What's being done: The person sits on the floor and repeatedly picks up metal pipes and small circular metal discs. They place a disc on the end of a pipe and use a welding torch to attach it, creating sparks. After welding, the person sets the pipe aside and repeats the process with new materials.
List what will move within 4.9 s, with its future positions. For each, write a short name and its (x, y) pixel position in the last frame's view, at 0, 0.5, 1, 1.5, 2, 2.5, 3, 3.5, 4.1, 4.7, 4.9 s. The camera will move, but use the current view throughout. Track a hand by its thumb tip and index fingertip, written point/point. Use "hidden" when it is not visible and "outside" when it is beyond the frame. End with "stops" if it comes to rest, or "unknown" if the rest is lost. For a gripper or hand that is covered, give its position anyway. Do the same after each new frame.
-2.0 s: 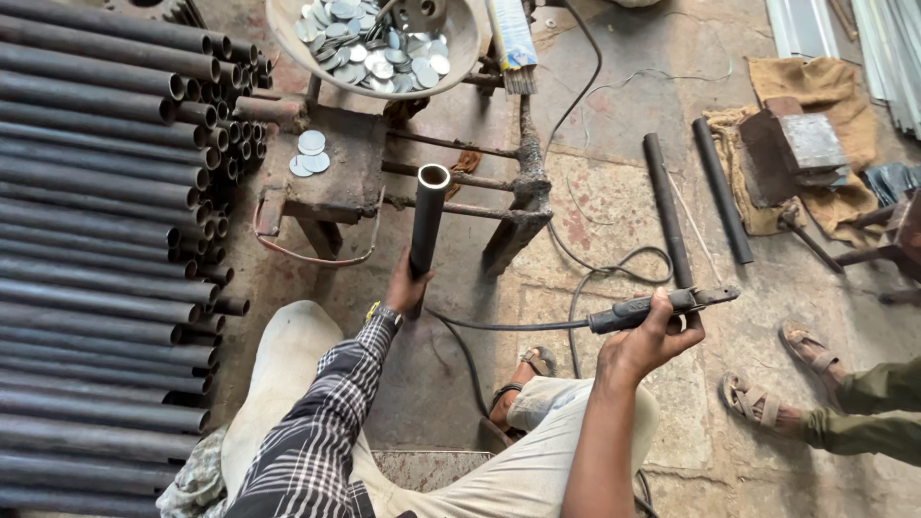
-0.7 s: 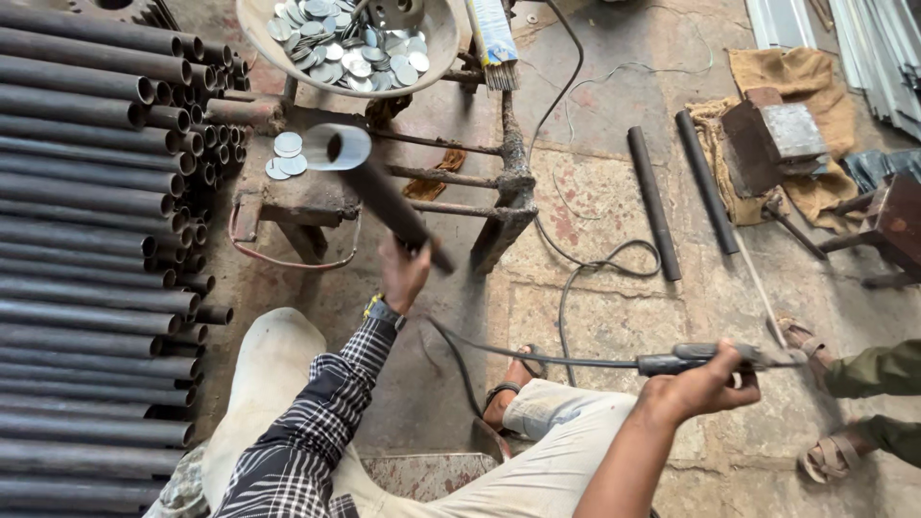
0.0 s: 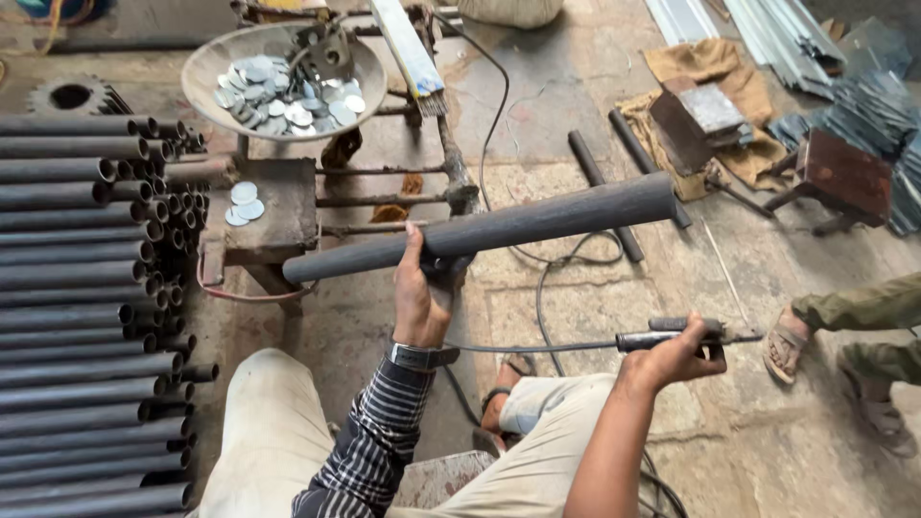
welding electrode holder with rod: (679, 337) (666, 317) (664, 298) (641, 288) (621, 279) (568, 263) (544, 261) (541, 260) (520, 258) (499, 256) (498, 253)
dark metal pipe: (475, 233) (518, 173) (440, 218) (380, 249) (375, 236) (363, 254) stops
small round metal disc: (243, 193) (243, 193) (243, 193) (243, 193) (243, 193) (243, 193) hidden hidden (330, 163) (349, 167) (348, 167)
left hand: (408, 228)/(432, 222) (401, 202)/(434, 201) (420, 247)/(449, 242) (372, 269)/(382, 259) (367, 273)/(391, 267) (301, 202)/(287, 209) (271, 192)/(252, 188) (247, 177)/(236, 171) (324, 158)/(323, 153) (352, 177)/(342, 161) (356, 175)/(340, 142)
right hand: (695, 319)/(713, 336) (678, 299)/(692, 316) (679, 276)/(696, 292) (654, 271)/(669, 282) (623, 267)/(644, 272) (555, 253)/(588, 250) (527, 255)/(561, 247) (525, 254)/(558, 248) (497, 256)/(533, 245) (478, 255)/(514, 238) (477, 254)/(513, 237)

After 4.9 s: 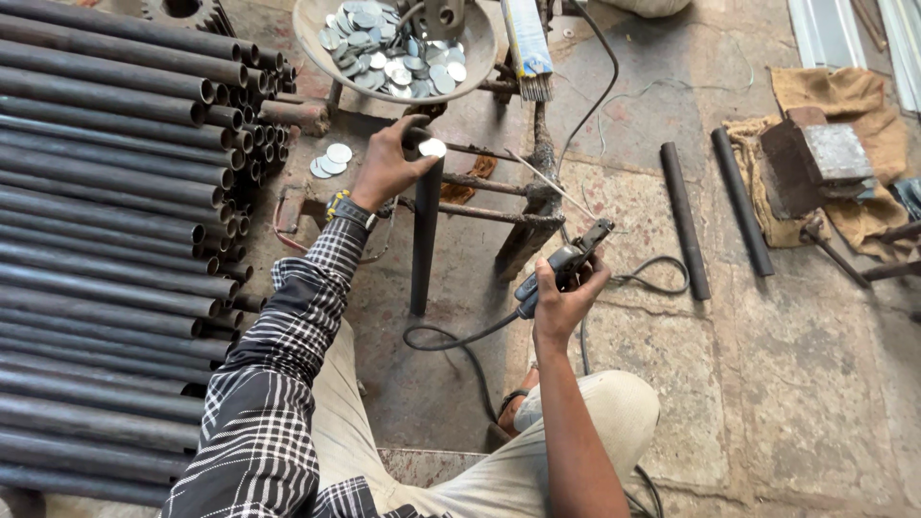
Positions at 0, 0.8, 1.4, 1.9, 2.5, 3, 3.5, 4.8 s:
welding electrode holder with rod: (564, 266) (540, 265) (530, 264) (525, 263) (524, 264) (549, 275) (531, 269) (504, 280)
small round metal disc: (432, 148) (433, 147) (434, 150) (432, 152) (432, 152) (432, 152) (436, 153) (402, 164)
left hand: (436, 155)/(427, 119) (434, 158)/(423, 145) (430, 155)/(416, 145) (405, 132)/(413, 150) (388, 137)/(385, 126) (417, 280)/(418, 279) (435, 250)/(424, 226) (400, 289)/(387, 282)
right hand: (542, 263)/(584, 252) (514, 269)/(556, 250) (502, 274)/(549, 249) (497, 272)/(543, 248) (495, 274)/(541, 246) (520, 281)/(569, 263) (502, 279)/(548, 255) (477, 294)/(524, 259)

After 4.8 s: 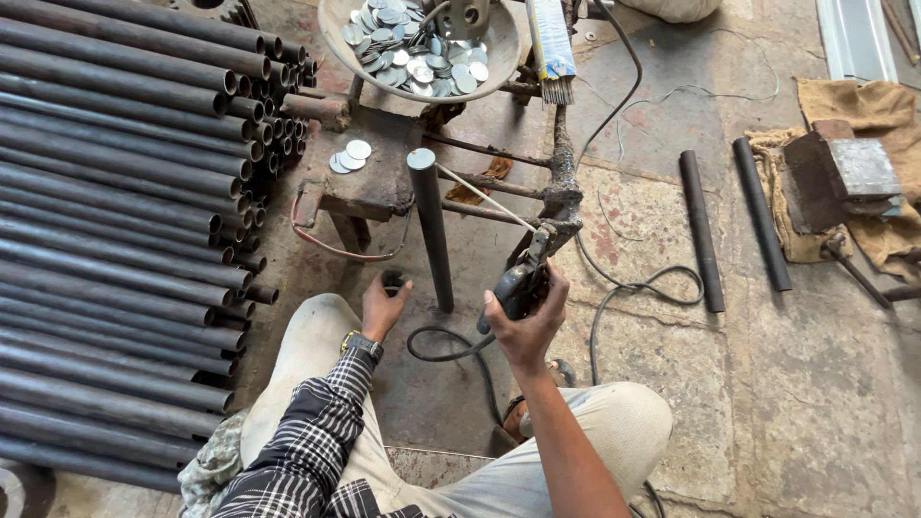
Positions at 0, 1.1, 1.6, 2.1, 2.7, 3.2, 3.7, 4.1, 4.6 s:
welding electrode holder with rod: (518, 282) (510, 282) (512, 281) (597, 294) (778, 390) (828, 438) (886, 496) (811, 417) (691, 337)
dark metal pipe: (433, 235) (433, 235) (433, 235) (433, 235) (431, 222) (494, 271) (685, 199) (646, 214) (646, 214)
small round metal disc: (420, 158) (420, 158) (420, 158) (420, 158) (428, 143) (581, 233) hidden hidden hidden
left hand: (410, 283)/(397, 275) (390, 288)/(389, 276) (389, 287)/(389, 276) (393, 278)/(388, 267) (443, 232)/(421, 215) (490, 291)/(489, 269) (683, 164)/(683, 125) (546, 247)/(548, 225) (255, 324)/(246, 321)
right hand: (490, 294)/(539, 262) (483, 296)/(534, 264) (482, 295)/(531, 262) (563, 294)/(624, 282) (780, 381)/(810, 401) (839, 433)/(863, 455) (867, 475)/(915, 516) (801, 406)/(846, 430) (688, 327)/(693, 320)

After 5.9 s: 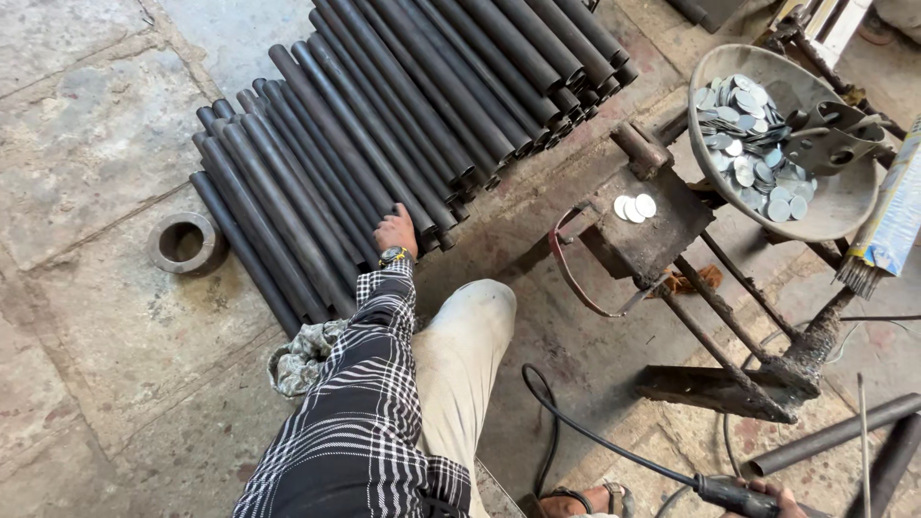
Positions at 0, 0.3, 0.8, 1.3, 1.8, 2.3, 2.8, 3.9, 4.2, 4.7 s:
welding electrode holder with rod: (755, 501) (764, 501) (771, 516) outside outside outside outside (749, 478) (740, 461) (740, 451)
dark metal pipe: (335, 132) (333, 142) (321, 164) (325, 108) (643, 217) (659, 304) (619, 286) (644, 312) stops
small round metal disc: (645, 206) (645, 206) (645, 206) (645, 206) (645, 206) (645, 206) (645, 206) (645, 206) (636, 182) (713, 246)
left hand: (399, 223)/(394, 206) (385, 240)/(370, 207) (344, 234)/(337, 229) (372, 166)/(374, 171) (659, 246)/(649, 215) (635, 334)/(630, 303) (615, 308)/(604, 266) (622, 193)/(623, 178) (639, 203)/(643, 168) (710, 258)/(724, 243)
right hand: (816, 488)/(797, 483) (812, 490)/(793, 485) (807, 497)/(808, 501) (794, 505)/outside outside outside outside (730, 453)/(778, 475) (707, 433)/(775, 460) (698, 424)/(762, 451)

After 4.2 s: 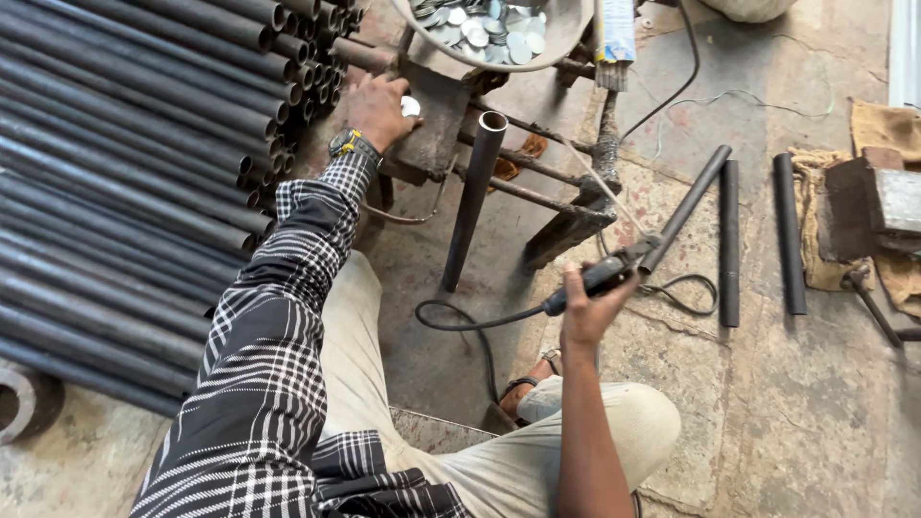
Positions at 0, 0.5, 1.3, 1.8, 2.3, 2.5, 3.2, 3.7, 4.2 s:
welding electrode holder with rod: (604, 273) (596, 265) (589, 242) (599, 238) (594, 236) stops
small round metal disc: (409, 105) (496, 119) (508, 120) (500, 124) (497, 126) (497, 128) (497, 128) (494, 128) hidden
left hand: (421, 121)/(404, 90) (489, 130)/(493, 111) (500, 131)/(498, 115) (493, 134)/(491, 119) (492, 138)/(490, 122) (493, 138)/(489, 124) (491, 135)/(488, 125) (472, 131)/(476, 126) (458, 118)/(462, 105)
right hand: (568, 269)/(629, 254) (554, 267)/(612, 255) (560, 245)/(600, 228) (573, 241)/(623, 224) (565, 243)/(616, 228) (565, 243)/(616, 228) (563, 244)/(616, 229) (555, 249)/(610, 234) (555, 252)/(607, 234)

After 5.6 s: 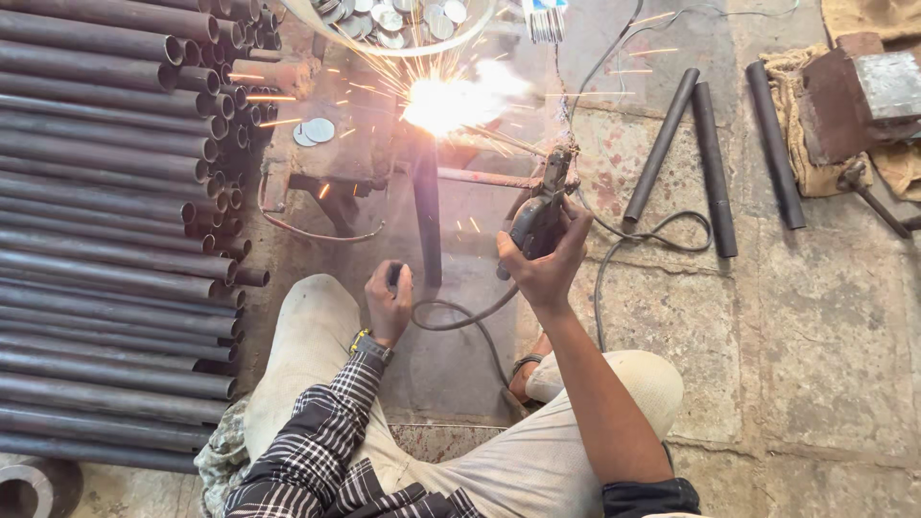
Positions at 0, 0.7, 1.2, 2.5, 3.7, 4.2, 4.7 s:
welding electrode holder with rod: (538, 214) (540, 209) (518, 216) (518, 216) (505, 219) (665, 230) (858, 313)
dark metal pipe: (427, 201) (428, 196) (419, 194) (414, 201) (414, 201) (412, 187) (484, 226)
small round metal disc: hidden (421, 112) (394, 122) hidden hidden (385, 120) (449, 215)
left hand: (406, 268)/(405, 270) (442, 204)/(423, 183) (446, 206)/(427, 189) (411, 273)/(402, 270) (411, 275)/(402, 273) (426, 213)/(404, 196) (463, 252)/(456, 227)
right hand: (503, 232)/(553, 204) (506, 230)/(560, 204) (487, 236)/(539, 204) (482, 243)/(527, 216) (478, 249)/(520, 204) (639, 224)/(697, 221) (862, 300)/(896, 325)

